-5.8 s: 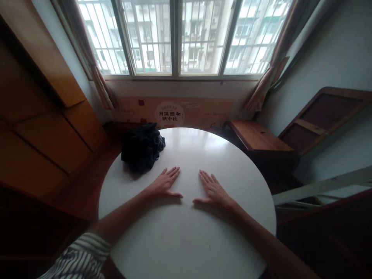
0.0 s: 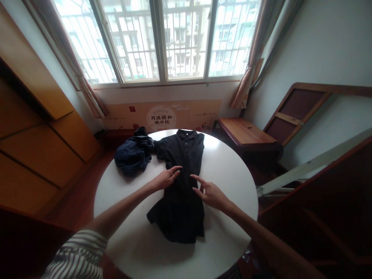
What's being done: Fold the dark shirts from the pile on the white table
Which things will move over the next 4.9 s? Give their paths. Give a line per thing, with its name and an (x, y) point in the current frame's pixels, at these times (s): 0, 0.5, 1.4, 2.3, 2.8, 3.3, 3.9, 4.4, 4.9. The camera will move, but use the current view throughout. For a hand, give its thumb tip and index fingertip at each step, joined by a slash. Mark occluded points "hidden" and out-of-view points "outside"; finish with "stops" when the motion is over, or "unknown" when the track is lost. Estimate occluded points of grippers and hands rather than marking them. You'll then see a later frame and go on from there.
black polo shirt: (181, 186) (189, 173) (192, 180) (185, 192) (184, 190) (182, 191) (186, 191) stops
left hand: (181, 173)/(181, 174) (158, 167)/(149, 167) (176, 194)/(180, 186) (147, 241)/(154, 217) (136, 236)/(148, 223) (150, 185)/(149, 187) (161, 144)/(157, 141) (144, 139)/(146, 134) (168, 151)/(168, 152)
right hand: (193, 188)/(191, 177) (225, 171)/(223, 169) unknown

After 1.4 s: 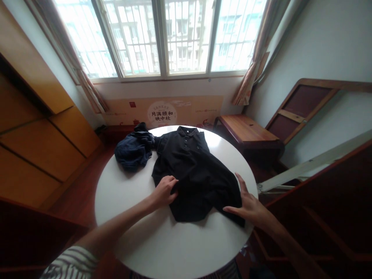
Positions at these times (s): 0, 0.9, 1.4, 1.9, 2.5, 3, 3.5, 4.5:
black polo shirt: (193, 177) (185, 188) (185, 186) (183, 188) (186, 188) (185, 189) (186, 188) (184, 175)
left hand: (177, 190)/(181, 183) (148, 236)/(155, 213) (136, 231)/(148, 218) (151, 182)/(150, 183) (161, 140)/(158, 137) (145, 135)/(147, 131) (168, 147)/(169, 148) (170, 133)/(173, 127)

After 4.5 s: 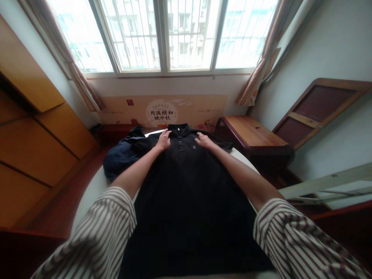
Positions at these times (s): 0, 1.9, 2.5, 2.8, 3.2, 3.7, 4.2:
black polo shirt: (187, 194) (187, 223) (187, 205) (187, 207) (187, 212) (186, 214) (188, 202)
left hand: (170, 139)/(174, 132) (122, 222)/(123, 216) (137, 141)/(134, 139) (126, 142)/(124, 142) (126, 139)/(123, 139) (169, 145)/(170, 143) (173, 144)/(165, 135)
right hand: (193, 142)/(194, 136) (236, 265)/(229, 257) (139, 277)/(128, 238) outside/(115, 274) outside (181, 170)/(182, 175) (197, 143)/(195, 142)

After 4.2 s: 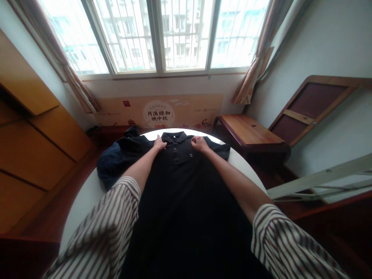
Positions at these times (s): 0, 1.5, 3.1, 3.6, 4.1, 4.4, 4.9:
black polo shirt: (184, 201) (181, 196) (180, 218) (180, 223) (179, 213) (179, 209) (178, 204)
left hand: (169, 144)/(160, 135) (173, 155)/(176, 149) outside (158, 221)/(158, 218) (173, 208)/(175, 191) stops
right hand: (192, 142)/(191, 141) (188, 164)/(186, 156) outside (235, 160)/(236, 162) unknown

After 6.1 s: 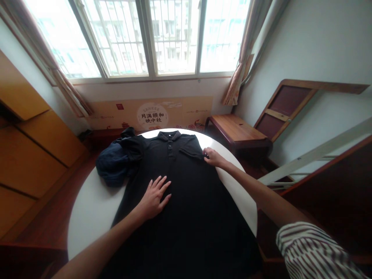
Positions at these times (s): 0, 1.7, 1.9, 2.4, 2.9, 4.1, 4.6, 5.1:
black polo shirt: (176, 198) (174, 199) (174, 199) (175, 198) (176, 196) (181, 191) (181, 191) (184, 197)
left hand: (170, 196)/(172, 182) (130, 140)/(130, 137) (151, 150)/(153, 145) (151, 142)/(148, 142) (143, 140)/(142, 141) (147, 190)/(152, 187) (112, 271)/(136, 260) outside
right hand: (206, 157)/(203, 155) (192, 164)/(192, 155) (192, 164)/(192, 155) (192, 164)/(192, 155) (194, 156)/(194, 153) (216, 201)/(210, 194) (247, 263)/(232, 243) unknown

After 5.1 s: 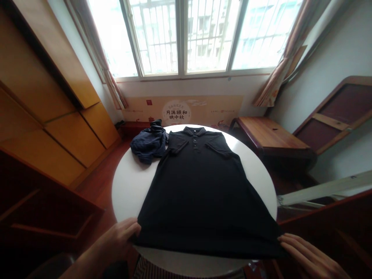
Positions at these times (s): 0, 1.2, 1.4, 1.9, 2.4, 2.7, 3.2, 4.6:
left hand: (125, 240)/(136, 240) (159, 153)/(158, 155) (164, 161)/(157, 163) (160, 165)/(159, 165) (165, 175)/(165, 169) (154, 221)/(160, 209) (137, 234)/(156, 227) (155, 238)/(154, 243)

